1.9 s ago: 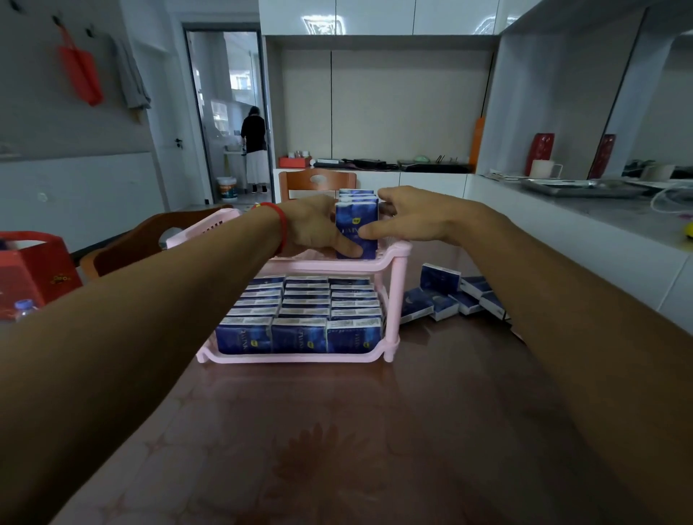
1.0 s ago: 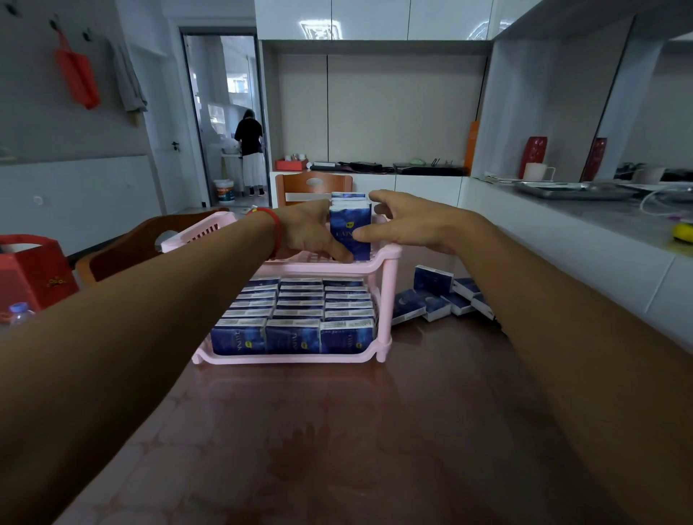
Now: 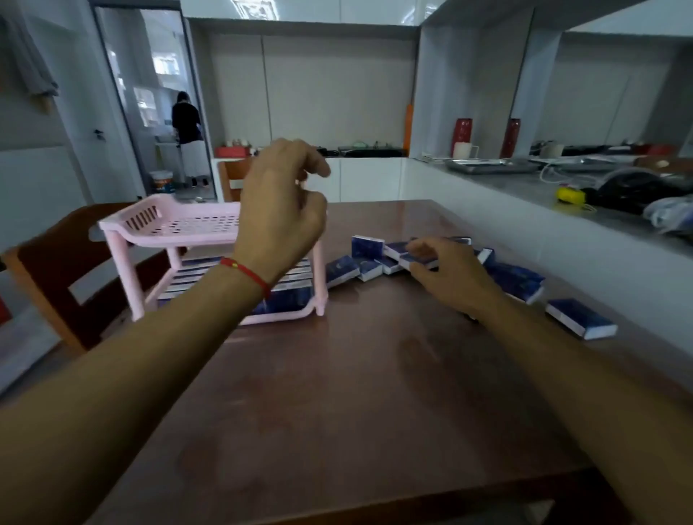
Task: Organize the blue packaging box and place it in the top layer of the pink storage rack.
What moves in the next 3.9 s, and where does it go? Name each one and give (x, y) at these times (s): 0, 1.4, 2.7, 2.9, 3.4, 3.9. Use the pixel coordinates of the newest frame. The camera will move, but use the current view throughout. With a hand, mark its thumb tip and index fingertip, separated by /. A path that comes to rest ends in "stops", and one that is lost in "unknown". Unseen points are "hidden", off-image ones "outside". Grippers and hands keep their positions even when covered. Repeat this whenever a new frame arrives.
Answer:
blue packaging box: hidden (469, 299) (292, 207) (291, 191) (312, 176) (279, 176)
blue packaging box: (580, 318) (518, 285) (298, 213) (292, 195) (314, 178) (281, 177)
left hand: (310, 190)/(321, 172) (461, 293)/(461, 285) (285, 230)/(276, 198) (259, 234)/(253, 196) (276, 207)/(274, 174) (273, 185)/(275, 180)
right hand: (411, 264)/(408, 248) (526, 283)/(538, 293) (317, 201)/(311, 185) (310, 182)/(305, 166) (334, 166)/(324, 155) (294, 167)/(283, 157)

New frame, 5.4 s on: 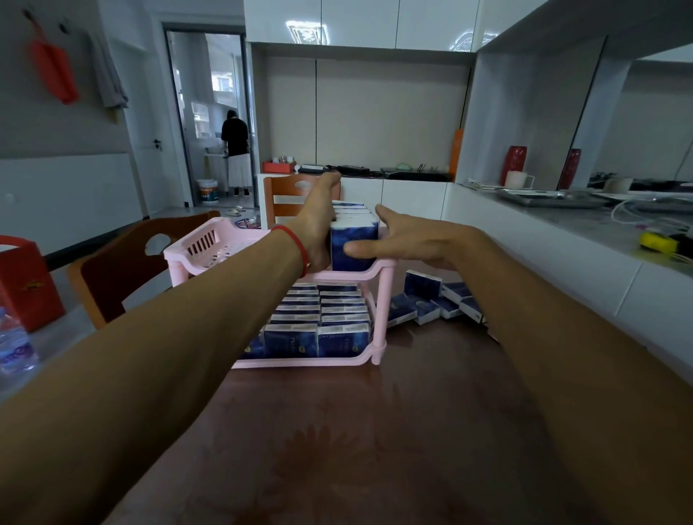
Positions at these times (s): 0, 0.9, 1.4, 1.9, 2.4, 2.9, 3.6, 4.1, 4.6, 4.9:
blue packaging box: hidden hidden hidden hidden (566, 372) (531, 383) (472, 388) (363, 255) (302, 199) (310, 204)
blue packaging box: (606, 350) (606, 350) (606, 350) (606, 350) (615, 344) (573, 355) (493, 371) (360, 294) (302, 224) (311, 228)
left hand: (346, 180)/(369, 212) (330, 175)/(356, 202) (317, 161)/(336, 185) (500, 323)/(510, 322) (570, 394)/(551, 367) (538, 395)/(526, 365) (494, 392)/(478, 340) (361, 303)/(356, 257) (303, 229)/(304, 202) (307, 234)/(315, 212)
right hand: (340, 245)/(359, 209) (380, 165)/(354, 206) (437, 181)/(412, 200) (552, 359)/(552, 344) (628, 353)/(638, 350) (602, 353)/(597, 349) (511, 373)/(512, 352) (405, 293)/(400, 259) (369, 241)/(368, 205) (335, 235)/(337, 199)

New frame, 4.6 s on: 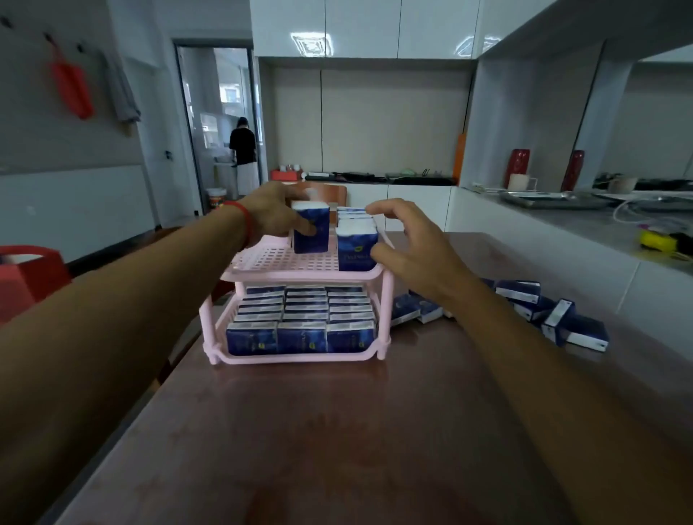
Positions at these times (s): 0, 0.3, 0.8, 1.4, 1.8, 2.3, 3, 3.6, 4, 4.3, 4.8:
blue packaging box: (405, 311) (405, 311) (405, 311) (405, 311) (403, 312) (400, 313) (450, 370) (433, 368) (419, 365) (425, 388) (413, 335)
blue packaging box: (558, 320) (558, 320) (558, 320) (558, 320) (558, 320) (558, 320) (558, 320) (564, 313) (465, 336) (431, 352) (416, 369)
left hand: (312, 233)/(313, 208) (316, 239)/(323, 218) (321, 249)/(321, 209) (317, 214)/(317, 174) (417, 314)/(430, 311) (394, 373)/(412, 355) (449, 386)/(451, 334) (436, 369)/(421, 346) (424, 361)/(405, 346) (434, 354)/(418, 345) (421, 369)/(403, 331)
right hand: (372, 244)/(371, 211) (342, 238)/(343, 205) (346, 236)/(346, 210) (355, 231)/(355, 202) (466, 295)/(460, 284) (407, 323)/(395, 303) (451, 351)/(447, 355) (545, 324)/(558, 297) (475, 362)/(464, 309) (441, 391)/(435, 329) (420, 354)/(419, 313)

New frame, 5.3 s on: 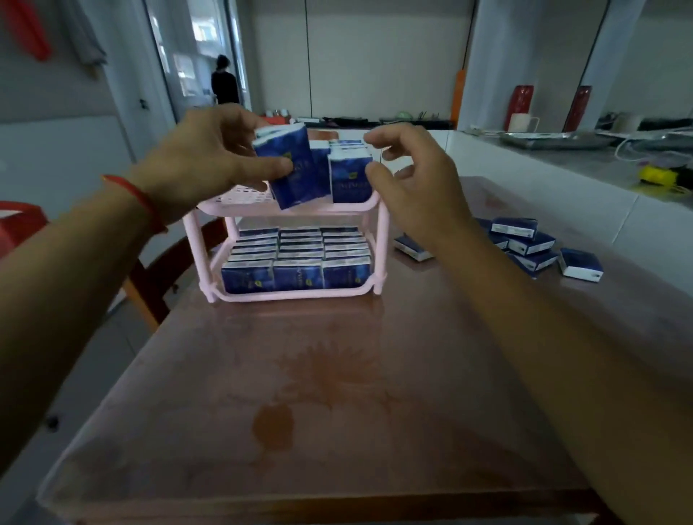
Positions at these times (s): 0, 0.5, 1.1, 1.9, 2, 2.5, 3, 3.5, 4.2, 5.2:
blue packaging box: (283, 139) (307, 147) (314, 147) hidden hidden hidden hidden hidden hidden hidden
blue packaging box: (293, 169) (311, 173) (314, 176) (320, 173) stops
blue packaging box: (514, 269) (514, 269) (514, 269) (514, 269) (514, 269) (507, 267) (475, 264) (456, 278) (451, 277) (428, 286)
blue packaging box: (580, 264) (580, 264) (580, 264) (580, 264) (580, 264) (580, 264) (580, 264) (576, 261) (489, 259) (430, 320)
left hand: (291, 169)/(275, 144) (308, 175)/(298, 157) (319, 196)/(319, 162) (330, 186)/(325, 159) (328, 188)/(323, 160) (406, 238)/(419, 225) (465, 276)/(457, 285) (448, 289)/(447, 280) (446, 287)/(439, 272) (433, 324)/(424, 279)
right hand: (376, 164)/(369, 139) (348, 177)/(351, 146) (352, 183)/(368, 139) (369, 187)/(386, 141) (392, 192)/(408, 152) (505, 272)/(525, 258) (480, 266)/(490, 248) (562, 284)/(574, 268) (493, 276)/(506, 232) (433, 314)/(427, 279)

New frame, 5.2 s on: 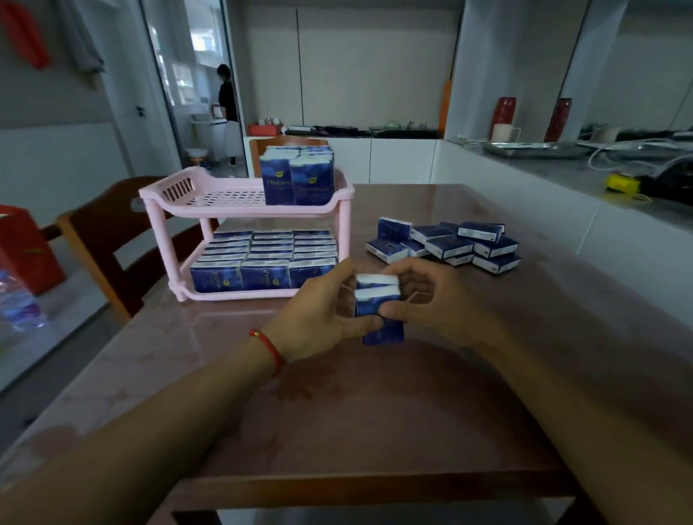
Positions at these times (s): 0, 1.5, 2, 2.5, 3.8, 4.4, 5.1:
blue packaging box: (380, 316) (270, 186) (277, 180) (271, 182) stops
blue packaging box: (387, 250) (387, 250) (387, 250) (386, 256) (392, 270) (369, 281) (364, 272)
blue packaging box: (448, 246) (448, 246) (448, 246) (448, 246) (439, 247) (427, 247) (384, 274)
left hand: (383, 320)/(377, 277) (274, 189)/(264, 147) (137, 203)/(140, 176) (332, 264)/(342, 254) (394, 281)/(386, 262) (372, 280)/(364, 256) (376, 287)/(369, 244)
right hand: (381, 310)/(382, 278) (357, 248)/(367, 227) (377, 267)/(386, 256) (372, 262)/(385, 249) (437, 261)/(443, 238) (435, 263)/(420, 236) (370, 289)/(389, 272)

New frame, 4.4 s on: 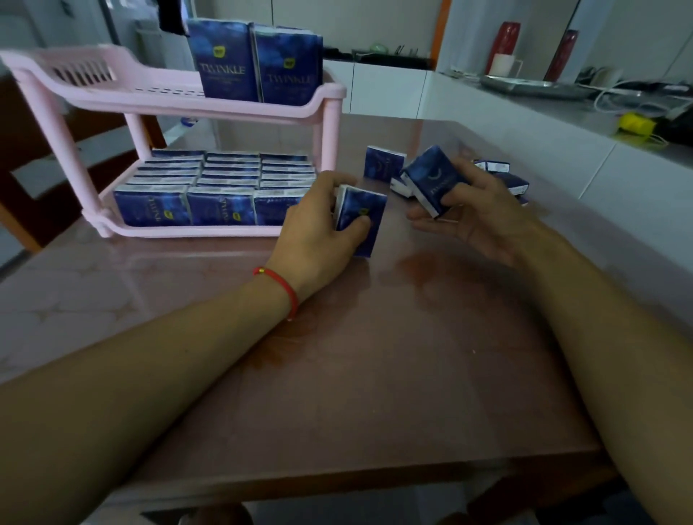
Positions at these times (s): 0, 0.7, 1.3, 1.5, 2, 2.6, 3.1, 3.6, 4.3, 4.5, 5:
blue packaging box: (361, 220) (355, 207) (364, 212) (359, 199) outside (177, 18) (185, 18) (179, 15) (190, 12) (190, 12) hidden
blue packaging box: (433, 180) (381, 211) (393, 226) (385, 219) outside (184, 52) (191, 55) (183, 53) (187, 40) stops
blue packaging box: (512, 183) (512, 183) (512, 183) (512, 183) (512, 183) (512, 183) (512, 183) (512, 183) (512, 183) (512, 183) (495, 174)
left hand: (364, 217)/(356, 186) (372, 225)/(362, 170) (389, 235)/(369, 177) (382, 219)/(378, 167) (67, 2)/outside (93, 96)/(40, 37) (101, 105)/(34, 36) (110, 112)/(25, 33) (310, 256)/(345, 196) (415, 260)/(444, 218) (457, 203)/(451, 192)
right hand: (441, 201)/(425, 165) (363, 229)/(387, 208) (387, 229)/(373, 193) (386, 218)/(369, 186) outside (184, 55)/(182, 32) (192, 64)/(202, 43) (155, 25)/(182, 15) (497, 192)/(500, 180) (501, 210)/(523, 181) (495, 196)/(516, 169)

